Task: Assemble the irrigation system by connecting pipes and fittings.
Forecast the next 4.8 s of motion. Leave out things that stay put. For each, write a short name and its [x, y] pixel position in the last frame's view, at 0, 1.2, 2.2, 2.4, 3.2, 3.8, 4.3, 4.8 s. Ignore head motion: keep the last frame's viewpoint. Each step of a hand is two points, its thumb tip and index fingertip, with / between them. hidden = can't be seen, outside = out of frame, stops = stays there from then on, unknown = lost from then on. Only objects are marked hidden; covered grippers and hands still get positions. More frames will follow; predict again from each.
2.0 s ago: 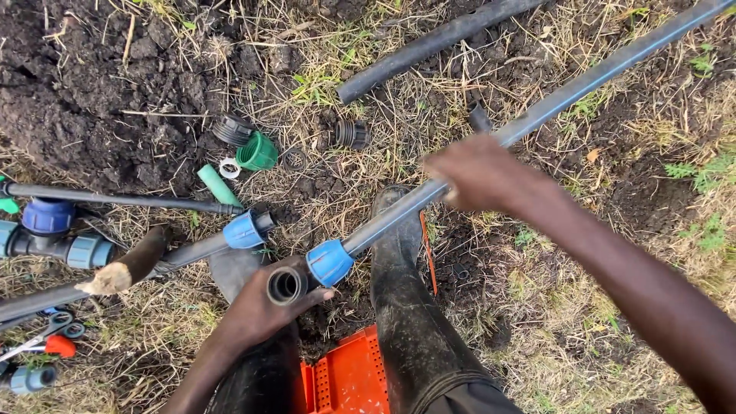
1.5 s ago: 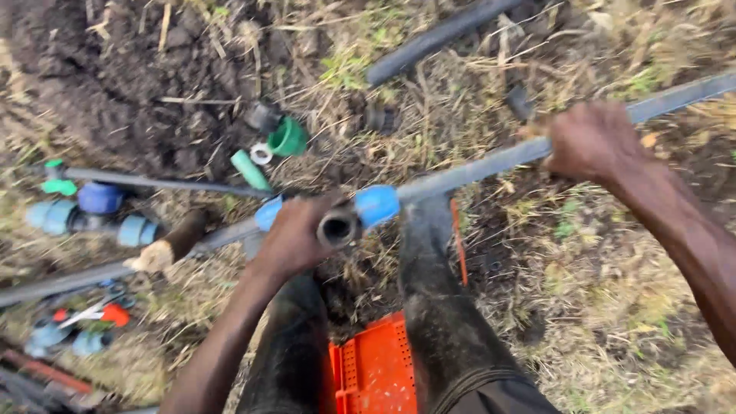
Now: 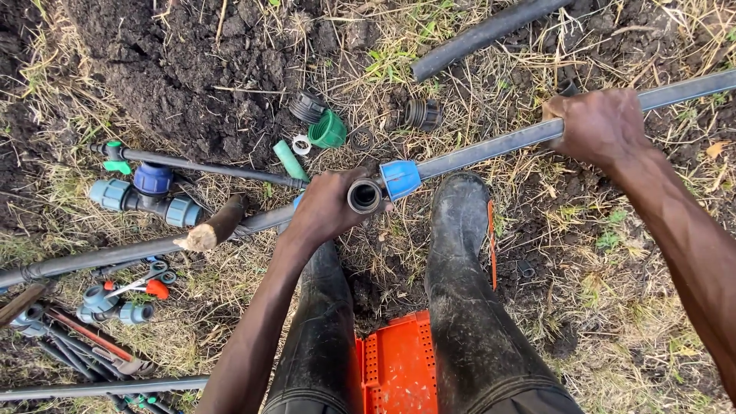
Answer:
long black pipe with blue stripe: [569, 124] [552, 160] [602, 137] [624, 119] outside [694, 293] outside outside
black tee fitting with blue collar: [368, 192] [377, 235] [380, 249] [371, 242] outside [223, 310] outside outside
left hand: [385, 209]/[376, 189] [393, 269]/[397, 248] [406, 272]/[393, 263] [397, 274]/[371, 230] outside outside outside outside
right hand: [563, 129]/[556, 109] [412, 229]/[402, 217] [418, 247]/[406, 252] [420, 245]/[382, 219] outside outside outside outside

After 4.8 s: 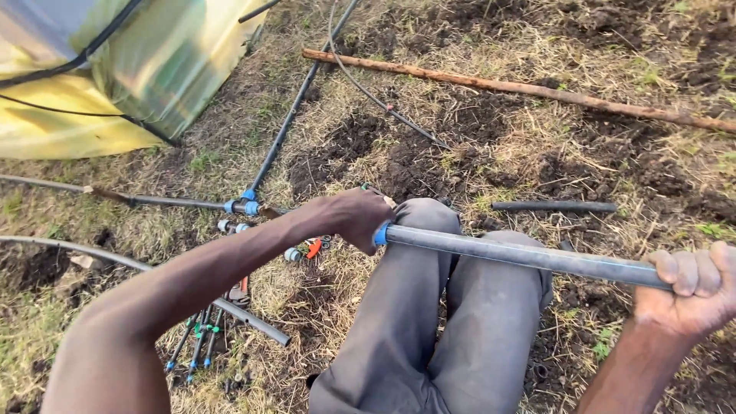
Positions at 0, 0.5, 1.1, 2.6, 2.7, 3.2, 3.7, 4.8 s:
long black pipe with blue stripe: [575, 263] [584, 250] [700, 290] [620, 246] [598, 248] [572, 221] [559, 229] [551, 216]
black tee fitting with blue collar: [374, 232] [326, 231] [366, 205] [465, 249] [459, 251] [475, 227] [470, 233] [491, 217]
blue compression nut: [456, 184] [456, 184] [456, 184] [456, 184] [456, 184] [468, 174] [456, 173] [448, 169]
gray-black connecting pipe: [316, 239] [316, 239] [316, 239] [316, 239] [316, 239] [352, 235] [340, 232] [342, 231]
left hand: [369, 248]/[375, 234] [359, 259]/[368, 254] [366, 231]/[390, 192] [468, 259]/[482, 244] [463, 260]/[478, 245] [456, 230]/[456, 214] [449, 230]/[452, 214] [453, 224]/[446, 216]
right hand: [718, 247]/[713, 290] [710, 235]/[714, 274] outside [712, 250]/[709, 253] [693, 257]/[691, 261] [560, 225]/[565, 225] [481, 248]/[486, 237] [499, 234]/[508, 227]

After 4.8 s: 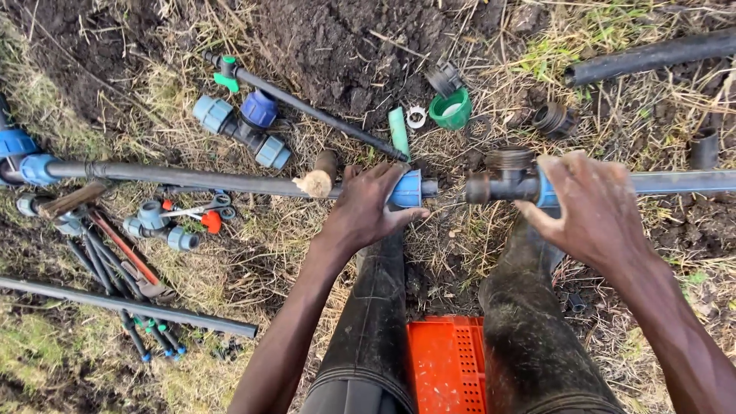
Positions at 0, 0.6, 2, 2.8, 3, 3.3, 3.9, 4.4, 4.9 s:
long black pipe with blue stripe: [655, 183] [633, 174] [642, 181] [691, 192] [686, 187] [678, 185] [643, 202] [633, 192] [661, 186]
black tee fitting with blue collar: [508, 181] [477, 183] [457, 182] [459, 185] [458, 184] [456, 187] [453, 184] [449, 193] [452, 195]
blue compression nut: [406, 189] [407, 185] [416, 187] [431, 194] [426, 192] [429, 192] [421, 188] [417, 198] [426, 199]
gray-black connecting pipe: [224, 182] [236, 178] [247, 180] [276, 191] [271, 189] [275, 192] [248, 174] [252, 193] [265, 186]
left hand: [426, 215]/[409, 168] [425, 211]/[407, 164] [419, 217]/[418, 176] [421, 202]/[421, 178] [408, 192]/[417, 173] [427, 225]/[422, 176] [405, 194]/[419, 166] [403, 208]/[419, 177] [413, 204]/[428, 172]
right hand: [520, 209]/[540, 178] [487, 208]/[504, 171] [459, 202]/[488, 175] [459, 207]/[480, 174] [459, 205]/[478, 171] [455, 204]/[480, 169] [473, 220]/[474, 181] [478, 195]/[468, 169] [483, 217]/[467, 179]

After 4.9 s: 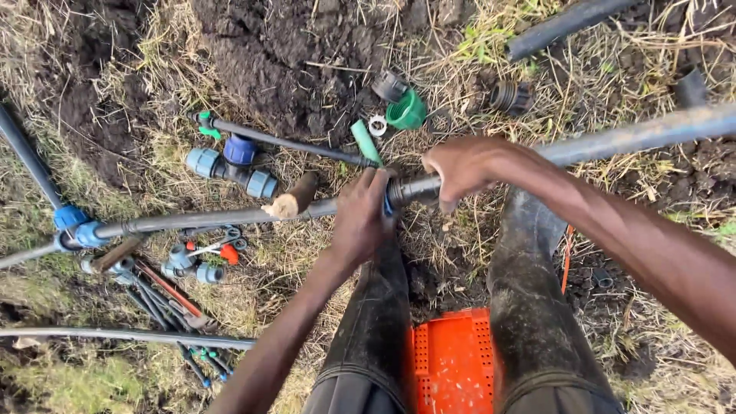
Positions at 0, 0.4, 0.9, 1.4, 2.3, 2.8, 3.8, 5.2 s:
long black pipe with blue stripe: [621, 138] [606, 137] [603, 159] [610, 131] [580, 133] [598, 167] [591, 130] [611, 149]
black tee fitting with blue collar: [416, 190] [420, 184] [420, 186] [417, 184] [419, 186] [422, 184] [415, 170] [421, 172]
blue compression nut: [385, 199] [385, 191] [386, 195] [377, 185] [380, 192] [388, 202] [378, 183] [387, 187]
gray-black connecting pipe: [230, 217] [232, 214] [226, 211] [229, 209] [224, 222] [224, 217] [220, 208] [229, 203]
left hand: [390, 204]/[394, 172] [396, 219]/[402, 177] [388, 201]/[394, 166] [394, 222]/[395, 166] [395, 221]/[392, 178] [401, 198]/[390, 174] [398, 222]/[392, 176] [399, 210]/[400, 165]
right hand: [451, 204]/[435, 170] [450, 205]/[436, 159] [466, 185]/[446, 162] [469, 204]/[439, 158] [463, 195]/[430, 156] [463, 211]/[444, 174] [446, 208]/[436, 162] [448, 205]/[447, 170]

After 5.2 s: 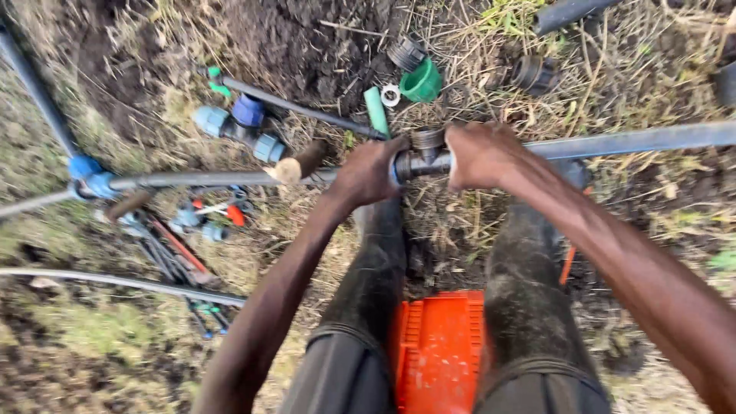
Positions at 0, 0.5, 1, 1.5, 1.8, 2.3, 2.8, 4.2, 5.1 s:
long black pipe with blue stripe: [627, 141] outside outside outside [685, 112] outside outside [672, 97] [679, 115]
gray-black connecting pipe: [236, 178] [253, 187] [258, 190] [230, 187] [229, 191] [241, 192] [255, 199] [239, 190] [232, 187]
left hand: [403, 194]/[407, 148] [409, 195]/[406, 163] [413, 209]/[405, 152] [410, 193]/[409, 154] [415, 188]/[410, 151] [415, 192]/[409, 151] [416, 190]/[408, 157] [405, 165]/[399, 144] [405, 177]/[394, 148]
right hand: [453, 191]/[455, 156] [469, 179]/[450, 144] [455, 189]/[454, 162] [456, 179]/[444, 142] [447, 169]/[446, 119] [458, 161]/[447, 114] [462, 154]/[442, 112] [445, 164]/[442, 117] [451, 169]/[450, 120]

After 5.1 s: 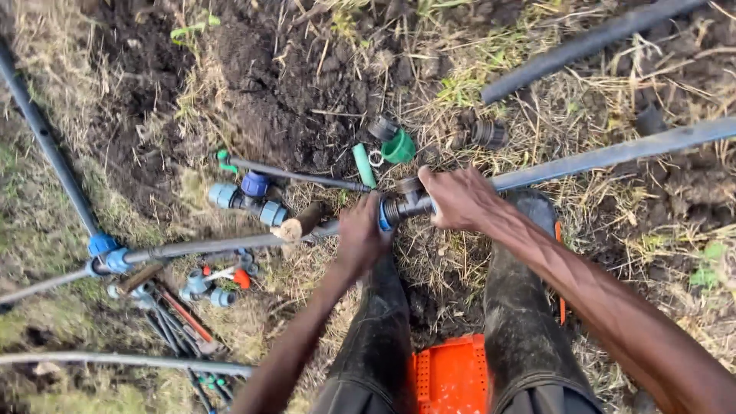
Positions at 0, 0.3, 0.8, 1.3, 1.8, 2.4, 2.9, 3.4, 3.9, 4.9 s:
long black pipe with blue stripe: [615, 154] [610, 149] [601, 153] [602, 156] [592, 160] [596, 159] [587, 167] [581, 170] [626, 179] [598, 183]
black tee fitting with blue collar: [412, 200] [408, 197] [406, 208] [407, 201] [408, 202] [405, 205] [410, 207] [414, 205] [423, 211] [418, 214]
blue compression nut: [383, 215] [382, 212] [382, 222] [378, 212] [380, 212] [378, 217] [382, 219] [387, 219] [382, 233] [371, 229]
gray-black connecting pipe: [241, 243] [244, 237] [247, 257] [248, 240] [243, 241] [246, 244] [242, 245] [240, 239] [236, 266] [224, 253]
left hand: [397, 224]/[384, 198] [391, 227]/[396, 195] [390, 235]/[390, 188] [393, 239]/[384, 195] [394, 244]/[392, 202] [397, 245]/[389, 191] [393, 246]/[393, 201] [395, 221]/[394, 190] [398, 228]/[380, 254] [367, 197]/[350, 187]
right hand: [436, 213]/[430, 172] [441, 208]/[431, 175] [442, 207]/[424, 173] [438, 213]/[428, 177] [437, 217]/[431, 179] [436, 218]/[428, 179] [439, 223]/[427, 176] [437, 222]/[431, 178] [438, 234]/[439, 185] [417, 214]/[420, 160]

